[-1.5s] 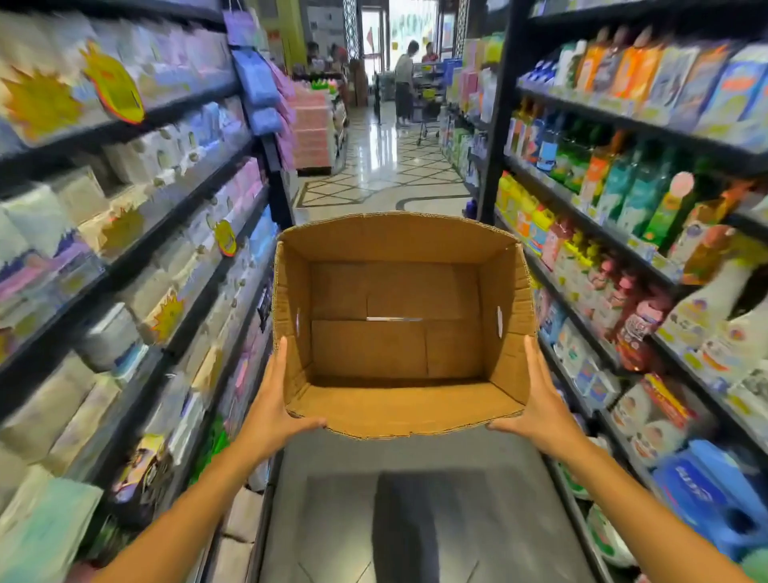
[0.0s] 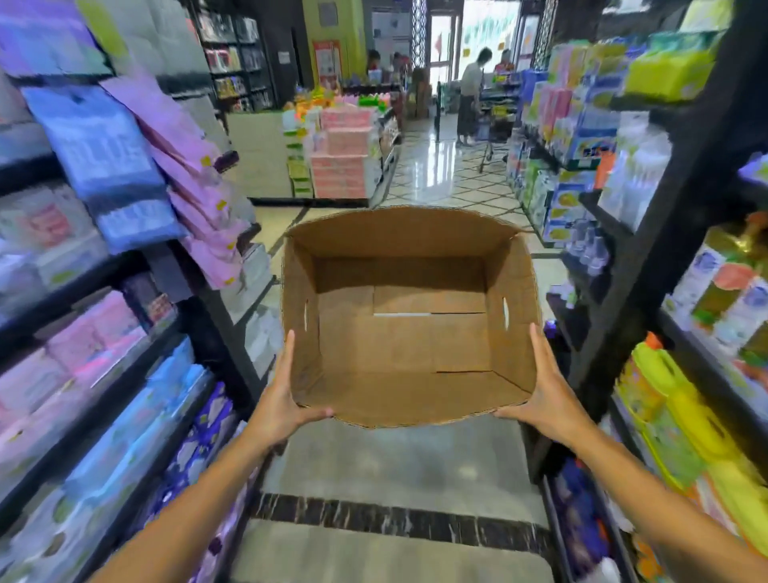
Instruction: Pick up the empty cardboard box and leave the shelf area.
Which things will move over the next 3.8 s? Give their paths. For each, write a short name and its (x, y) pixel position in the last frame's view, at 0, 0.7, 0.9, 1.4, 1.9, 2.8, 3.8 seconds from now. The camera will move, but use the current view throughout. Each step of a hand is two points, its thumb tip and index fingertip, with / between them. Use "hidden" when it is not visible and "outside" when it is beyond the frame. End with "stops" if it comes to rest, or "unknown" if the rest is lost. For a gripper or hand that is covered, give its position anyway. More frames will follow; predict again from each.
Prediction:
empty brown cardboard box: (408, 316) (382, 198) (381, 185) (366, 161) (328, 157) (277, 163) (246, 229)
left hand: (338, 412)/(291, 330) (353, 244)/(323, 212) (355, 224)/(329, 196) (353, 189)/(325, 173) (326, 187)/(297, 174) (291, 177)/(263, 178) (260, 234)/(238, 243)
right hand: (489, 418)/(534, 320) (427, 239)/(443, 195) (422, 222)/(436, 185) (399, 184)/(404, 156) (357, 168)/(352, 146) (306, 168)/(293, 155) (270, 222)/(261, 220)

